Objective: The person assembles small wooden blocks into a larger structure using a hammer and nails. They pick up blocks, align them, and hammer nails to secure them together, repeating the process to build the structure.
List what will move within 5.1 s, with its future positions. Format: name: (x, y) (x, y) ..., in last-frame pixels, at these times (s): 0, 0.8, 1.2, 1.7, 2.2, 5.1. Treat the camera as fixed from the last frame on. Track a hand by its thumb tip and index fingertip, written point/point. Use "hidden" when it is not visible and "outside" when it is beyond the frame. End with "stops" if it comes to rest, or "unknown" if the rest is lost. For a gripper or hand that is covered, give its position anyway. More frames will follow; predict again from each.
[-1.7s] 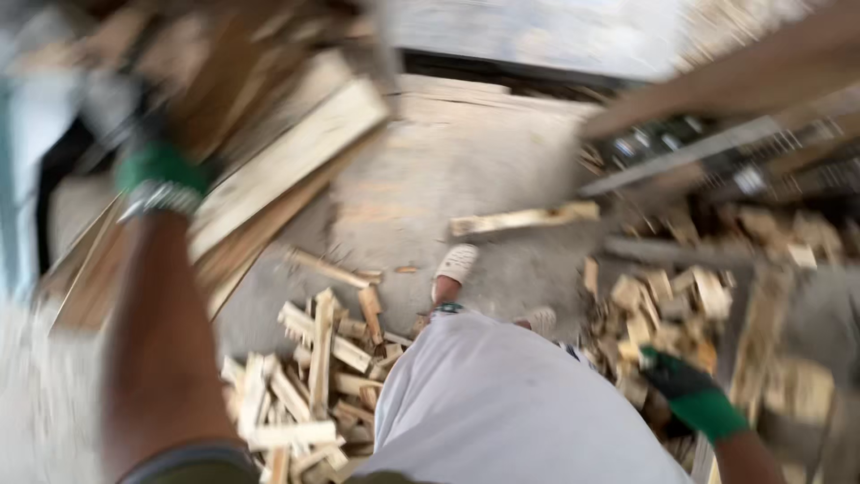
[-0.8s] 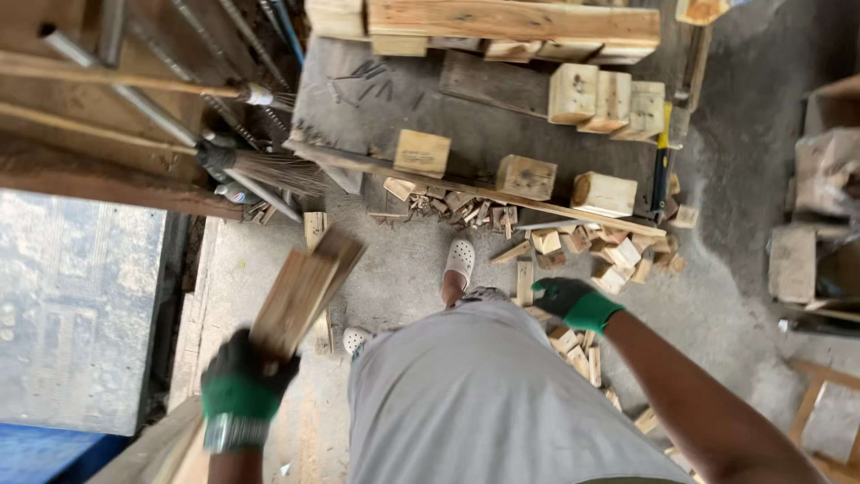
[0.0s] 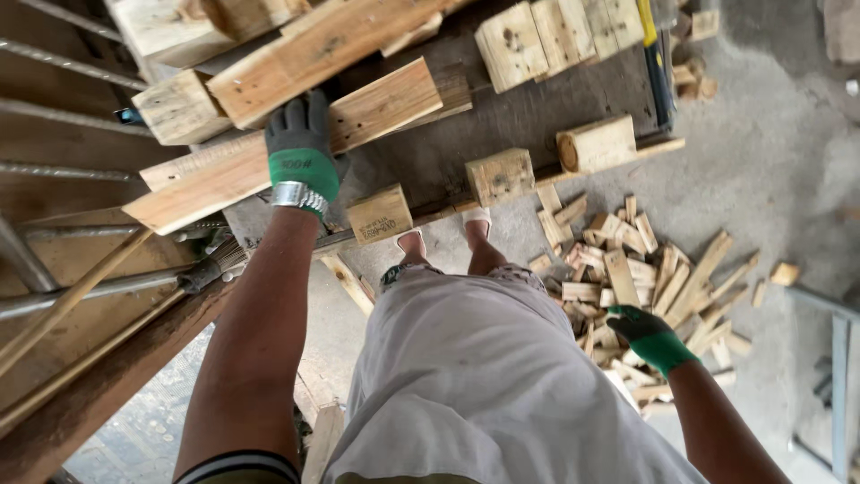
long reddish wooden plank: (275, 152) (470, 188) (483, 185) (473, 185) (476, 188) (473, 217)
long pale wooden plank with nail holes: (302, 133) (321, 137) stops
left hand: (347, 159)/(316, 88) (534, 202)/(551, 130) (559, 203)/(580, 121) (569, 185)/(574, 127) (571, 185)/(572, 128) unknown
right hand: (606, 322)/(608, 310) (620, 183)/(659, 131) (602, 180)/(627, 116) (579, 181)/(586, 120) (576, 185)/(589, 122) (613, 180)/(617, 167)

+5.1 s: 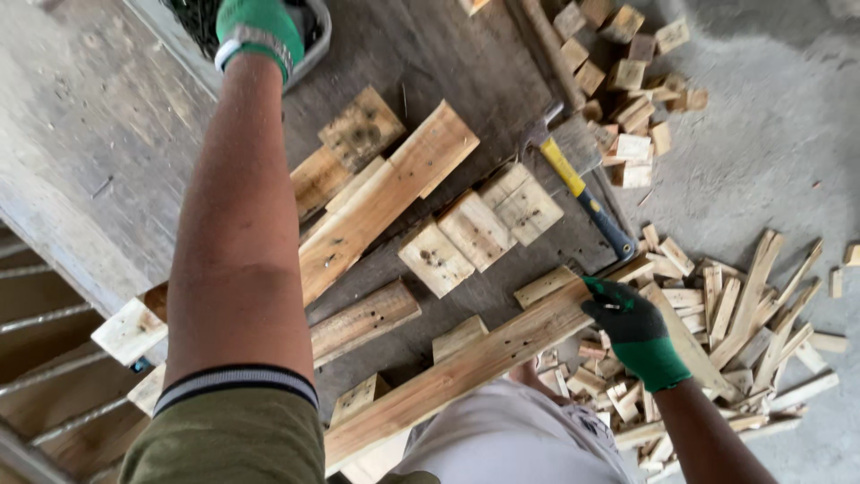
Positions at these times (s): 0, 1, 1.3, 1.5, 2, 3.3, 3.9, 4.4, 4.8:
long reddish wooden plank: (457, 372) (451, 368) (456, 371) (461, 368) (452, 366) (460, 358) (437, 368) stops
handful of dark nails: hidden hidden hidden hidden hidden outside (505, 255) (563, 385) (666, 439)
right hand: (587, 306)/(589, 284) (586, 300)/(589, 278) (588, 303)/(591, 282) (589, 305)/(590, 284) (586, 300)/(588, 279) (590, 292)/(594, 270) (573, 321)/(583, 286) (704, 391)/(708, 385) (790, 465)/(783, 450)

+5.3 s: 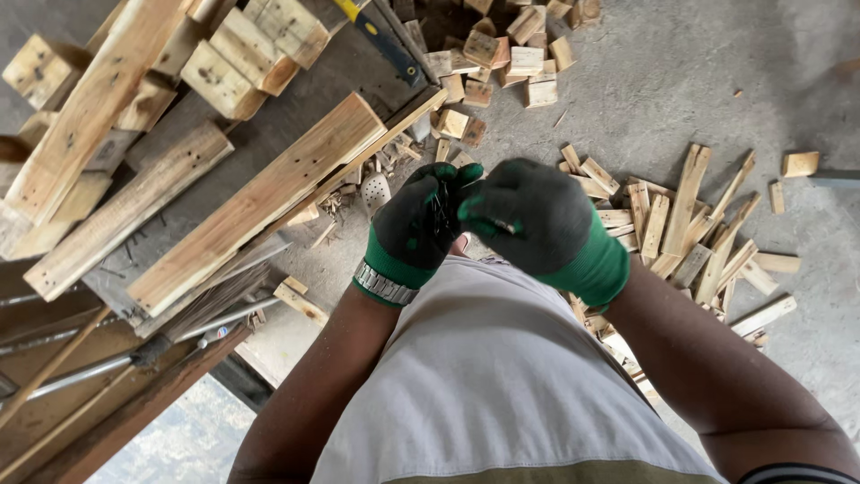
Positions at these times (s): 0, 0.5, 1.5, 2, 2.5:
claw hammer with yellow and black handle: (370, 30) (370, 30) hidden hidden (475, 180)
handful of dark nails: (442, 208) (393, 182) (317, 142) (331, 148) hidden
left hand: (423, 183)/(449, 170) (430, 216)/(430, 194) (338, 145)/(338, 138) (354, 135)/(349, 133) unknown
right hand: (469, 227)/(464, 203) (438, 235)/(422, 220) (360, 92)/(362, 73) unknown

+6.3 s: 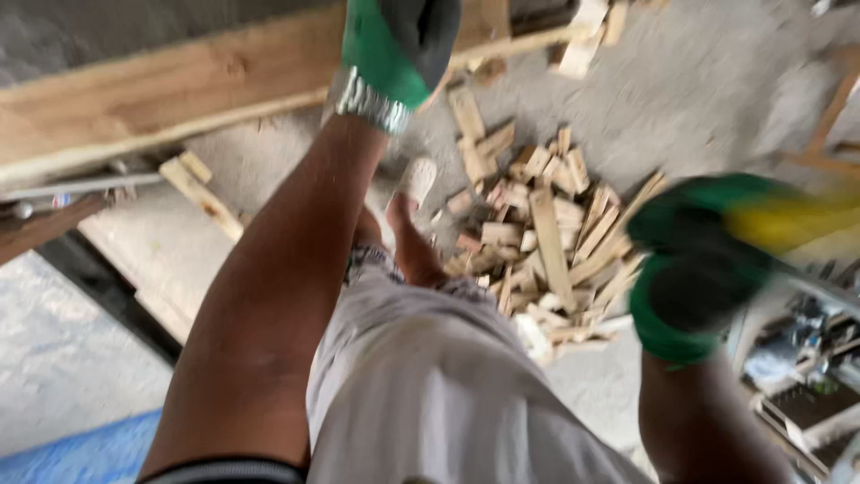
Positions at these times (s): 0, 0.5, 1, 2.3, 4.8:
claw hammer with yellow and black handle: (766, 222) (554, 121) (595, 147) (441, 212) (491, 142)
right hand: (624, 205)/(623, 204) (562, 173)/(559, 171) (573, 184)/(577, 177) (446, 246)/(449, 231) (486, 171)/(484, 172)

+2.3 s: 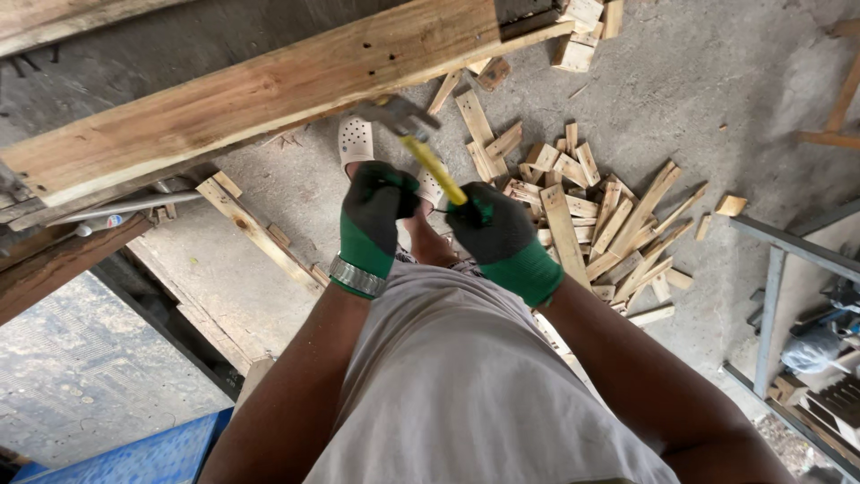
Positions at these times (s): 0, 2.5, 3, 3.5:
claw hammer with yellow and black handle: (443, 181) (487, 103) (482, 113) (498, 103)
left hand: (410, 195)/(409, 184) (401, 39)/(392, 49) (409, 38)/(400, 42) (335, 31)/(322, 45)
right hand: (450, 216)/(453, 201) (484, 133)/(482, 134) (478, 139)/(481, 134) (500, 147)/(498, 129)

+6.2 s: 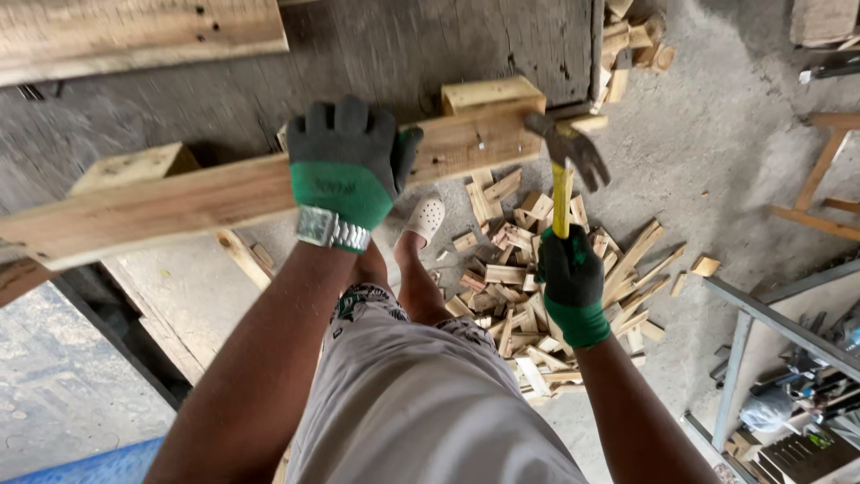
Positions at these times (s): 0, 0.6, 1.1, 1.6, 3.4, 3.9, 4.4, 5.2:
long reddish wooden plank: (275, 188) (273, 166) (291, 145) (281, 136) (279, 137) (275, 141) (277, 145) (280, 150)
claw hammer with yellow and black handle: (562, 204) (528, 190) (547, 175) (564, 196) (616, 256) (620, 171) (627, 270) (528, 179)
left hand: (416, 131)/(376, 125) (413, 185)/(389, 95) (401, 162)/(390, 94) (398, 151)/(370, 107) (398, 149)/(382, 90) (402, 152)/(390, 72) unknown
right hand: (547, 238)/(545, 241) (523, 222)/(525, 217) (540, 211)/(541, 208) (565, 230)/(567, 225) (558, 244)/(552, 236) (584, 224)/(569, 219) (563, 236)/(551, 233) (548, 218)/(532, 228)

